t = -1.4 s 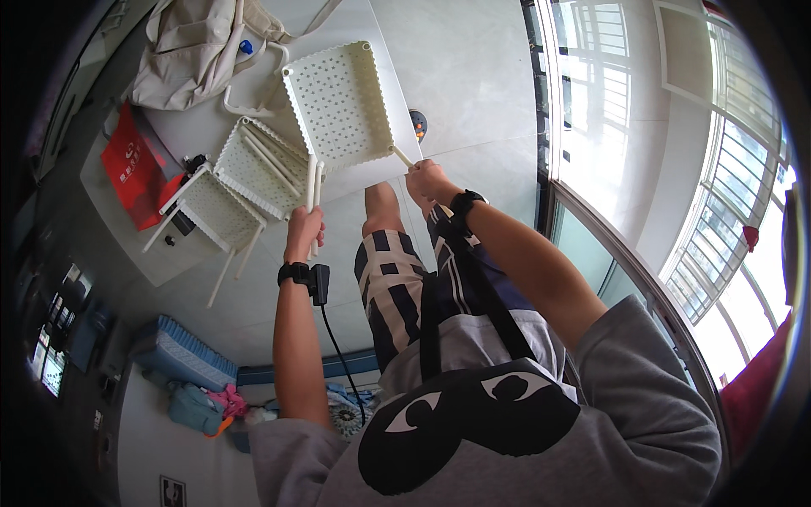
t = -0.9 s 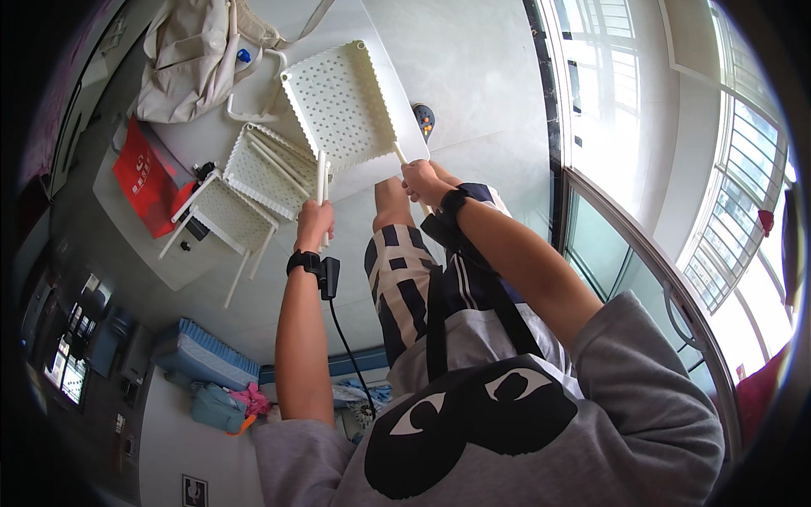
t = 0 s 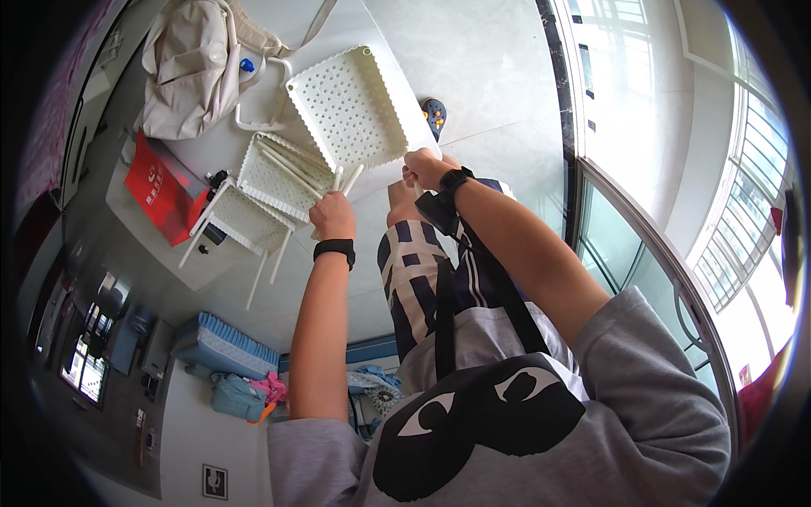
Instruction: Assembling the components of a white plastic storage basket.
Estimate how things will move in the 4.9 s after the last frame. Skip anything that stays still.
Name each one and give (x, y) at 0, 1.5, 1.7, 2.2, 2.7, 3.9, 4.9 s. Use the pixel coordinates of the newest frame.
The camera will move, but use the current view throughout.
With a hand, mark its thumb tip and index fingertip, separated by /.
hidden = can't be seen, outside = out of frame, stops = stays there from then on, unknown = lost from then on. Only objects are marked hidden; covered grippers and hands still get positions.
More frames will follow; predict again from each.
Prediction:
white plastic rod: (416, 181) hidden hidden (390, 166) stops
white plastic rod: (340, 198) (316, 154) (325, 161) (279, 129) (277, 123) (285, 99) (288, 104)
white plastic rod: hidden (327, 159) (336, 158) (389, 62) (394, 64) (394, 65) (389, 52)
left hand: (335, 204)/(335, 206) (341, 161)/(362, 169) (346, 164)/(367, 171) (274, 141)/(276, 139) (273, 136)/(274, 135) (301, 107)/(304, 110) (307, 108)/(309, 109)
right hand: (412, 161)/(410, 160) (330, 162)/(336, 163) (340, 155)/(343, 162) (396, 62)/(400, 68) (410, 70)/(414, 78) (392, 91)/(385, 80) (381, 82)/(372, 69)

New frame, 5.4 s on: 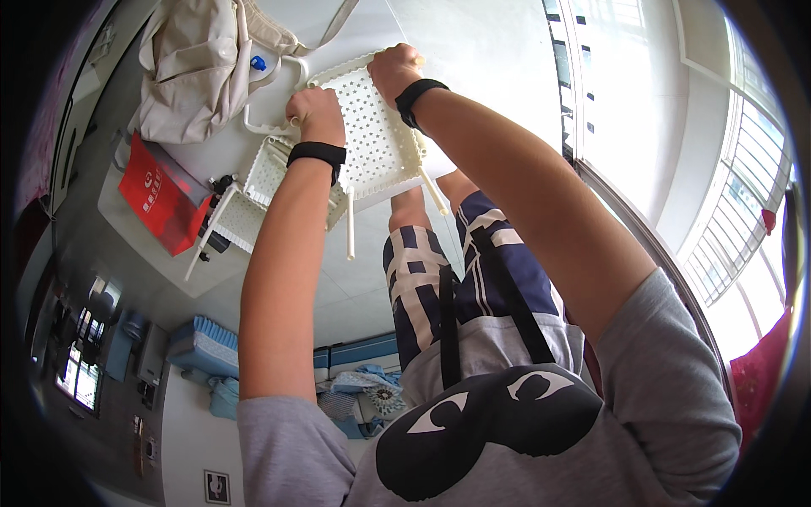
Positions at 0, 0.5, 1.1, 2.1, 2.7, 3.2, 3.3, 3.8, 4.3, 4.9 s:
white perforated plastic basket: (367, 131) (368, 129) (369, 129) (370, 126) (370, 127) (377, 106) (381, 111) (322, 173) (336, 161) (391, 110)
white perforated plastic basket: hidden hidden hidden hidden hidden hidden (399, 56) (363, 114) (425, 104) (487, 130)
white plastic rod: (433, 193) (433, 193) (433, 193) (433, 193) (433, 193) (448, 195) (438, 201) (402, 223) (424, 218) (505, 194)
white plastic rod: (351, 226) (351, 226) (351, 226) (351, 226) (351, 226) (357, 211) (361, 241) (355, 243) (349, 245) (421, 224)
white plastic rod: (297, 117) (297, 115) (298, 116) (301, 113) (302, 114) (300, 109) (295, 125) (241, 211) (259, 221) (287, 128)
white plastic rod: (411, 60) (412, 62) (412, 62) (412, 62) (413, 62) (405, 83) (388, 112) (320, 234) (346, 164) (415, 84)
left hand: (318, 116)/(320, 116) (317, 111)/(319, 113) (318, 113)/(320, 114) (321, 112)/(322, 114) (321, 114)/(323, 113) (288, 139)/(287, 137) (281, 154)/(276, 153) (244, 240)/(235, 230) (264, 236)/(260, 209) (297, 122)/(300, 103)
right hand: (401, 92)/(389, 76) (400, 88)/(393, 87) (400, 89)/(394, 87) (400, 88)/(394, 86) (399, 93)/(390, 82) (354, 187)/(340, 176) (367, 229)/(357, 216) (406, 134)/(414, 124) (484, 122)/(479, 110) (523, 166)/(522, 156)

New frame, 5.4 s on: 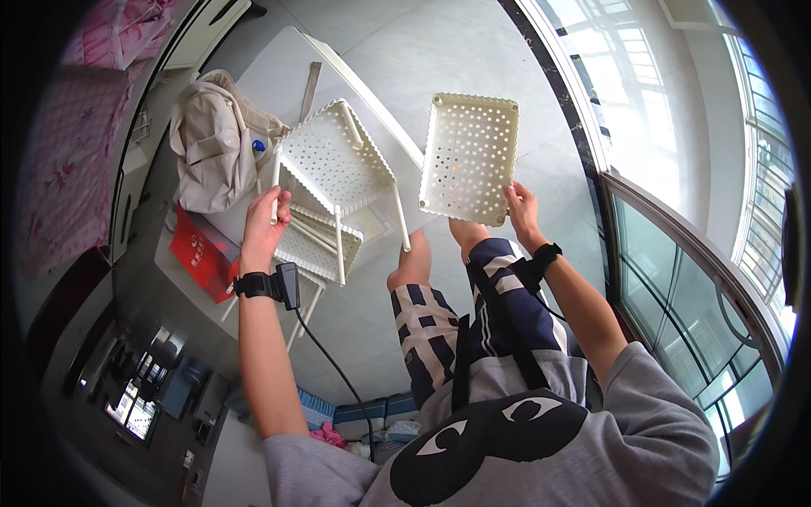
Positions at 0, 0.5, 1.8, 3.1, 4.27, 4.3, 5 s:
white perforated plastic basket: (336, 161) (329, 166) (359, 179) (371, 174) stops
white perforated plastic basket: (469, 160) (464, 155) (503, 138) (400, 157) (352, 210) (353, 209) (367, 201)
white plastic rod: (402, 217) (339, 231) (385, 264) (354, 269) hidden hidden hidden
white plastic rod: (340, 247) (270, 240) hidden hidden hidden hidden hidden
white plastic rod: (276, 188) (294, 252) (330, 180) (277, 232) hidden hidden hidden
white plastic rod: (348, 124) (398, 223) (421, 167) (350, 122) stops
left hand: (281, 190)/(285, 192) (320, 292)/(317, 285) (326, 163)/(331, 153) (307, 243)/(300, 239) (337, 246)/(323, 237) (336, 246)/(324, 237) (357, 247)/(368, 252)
right hand: (506, 188)/(507, 182) (501, 183)/(502, 177) (519, 200)/(519, 181) (445, 195)/(436, 173) (413, 219)/(401, 188) (411, 218)/(399, 189) (424, 214)/(428, 213)

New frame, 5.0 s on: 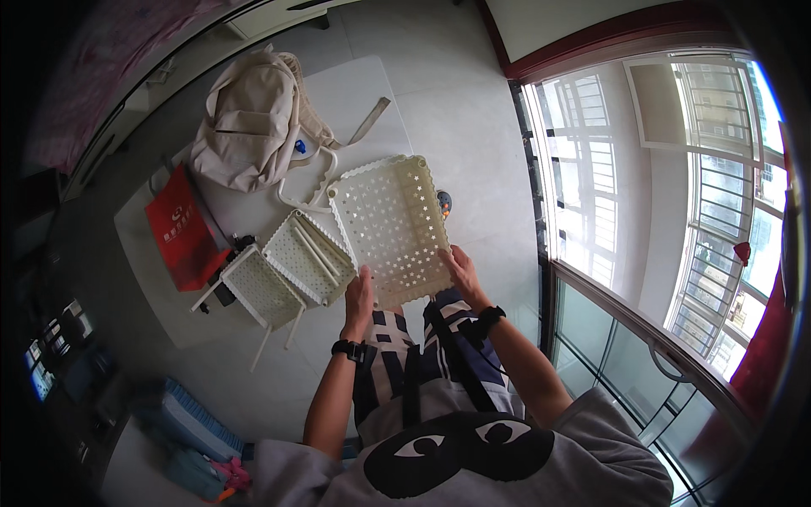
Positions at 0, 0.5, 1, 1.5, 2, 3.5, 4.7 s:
white perforated plastic basket: (392, 231) (382, 229) (372, 225) (371, 232) (378, 233) (367, 232) (378, 223)
left hand: (370, 270)/(370, 279) (355, 263)/(366, 266) (349, 262)/(350, 269) (345, 267)/(344, 274) (348, 263)/(343, 266) (346, 267)/(346, 287) (372, 300)/(373, 296)
right hand: (443, 252)/(441, 253) (435, 251)/(434, 257) (426, 254)/(428, 256) (426, 255)/(424, 267) (440, 261)/(438, 251) (452, 246)/(423, 248) (458, 251)/(441, 254)

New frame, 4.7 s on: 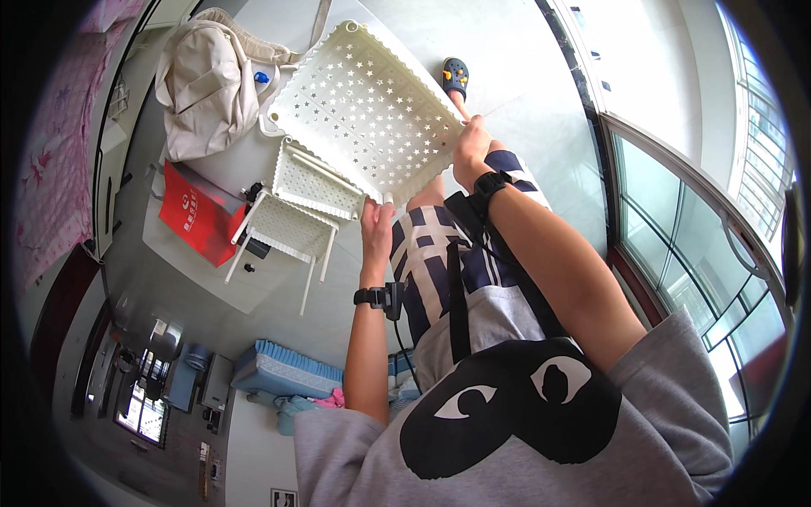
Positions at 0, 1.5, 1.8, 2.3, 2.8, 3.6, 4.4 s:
white perforated plastic basket: (367, 114) (368, 115) (369, 119) (363, 117) (385, 109) (412, 77) (378, 123)
left hand: (388, 202)/(390, 196) (395, 200)/(395, 190) (393, 205)/(392, 195) (389, 196)/(393, 189) (398, 194)/(399, 180) (388, 170)/(406, 166) (397, 167)/(406, 180)
right hand: (476, 117)/(459, 125) (474, 114)/(462, 124) (472, 122)/(464, 124) (461, 100)/(454, 117) (459, 105)/(465, 130) (462, 83)/(480, 53) (406, 190)/(383, 177)

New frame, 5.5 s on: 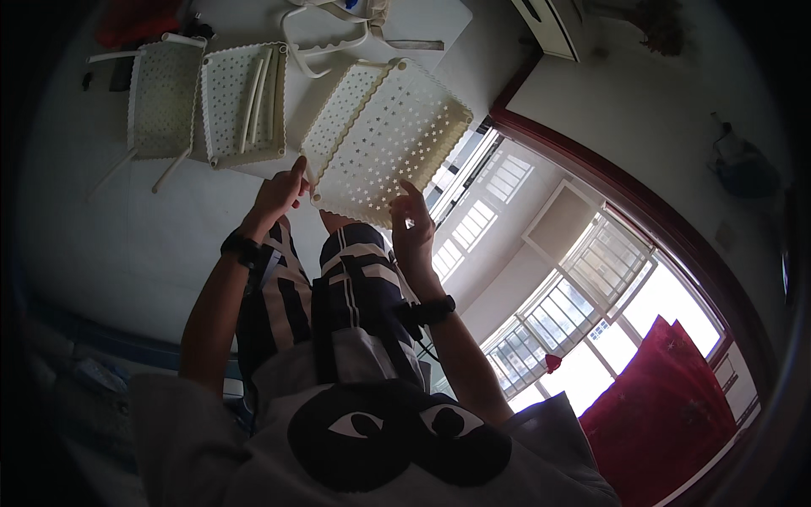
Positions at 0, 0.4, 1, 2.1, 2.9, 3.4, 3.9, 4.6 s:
white perforated plastic basket: (390, 146) (388, 147) (364, 128) (353, 125) (400, 138) (413, 153) (395, 145) (390, 148)
left hand: (302, 159)/(304, 188) (345, 168)/(318, 166) (330, 163)/(317, 166) (309, 160)/(292, 159) (405, 40)/(390, 43) (414, 57)/(404, 64) (398, 41)/(367, 44) (406, 48)/(384, 54)
right hand: (397, 204)/(402, 184) (419, 215)/(400, 199) (404, 206)/(381, 192) (397, 208)/(380, 198) (471, 111)/(449, 110) (479, 132)/(468, 130) (472, 126)/(459, 124) (450, 113)/(439, 114)

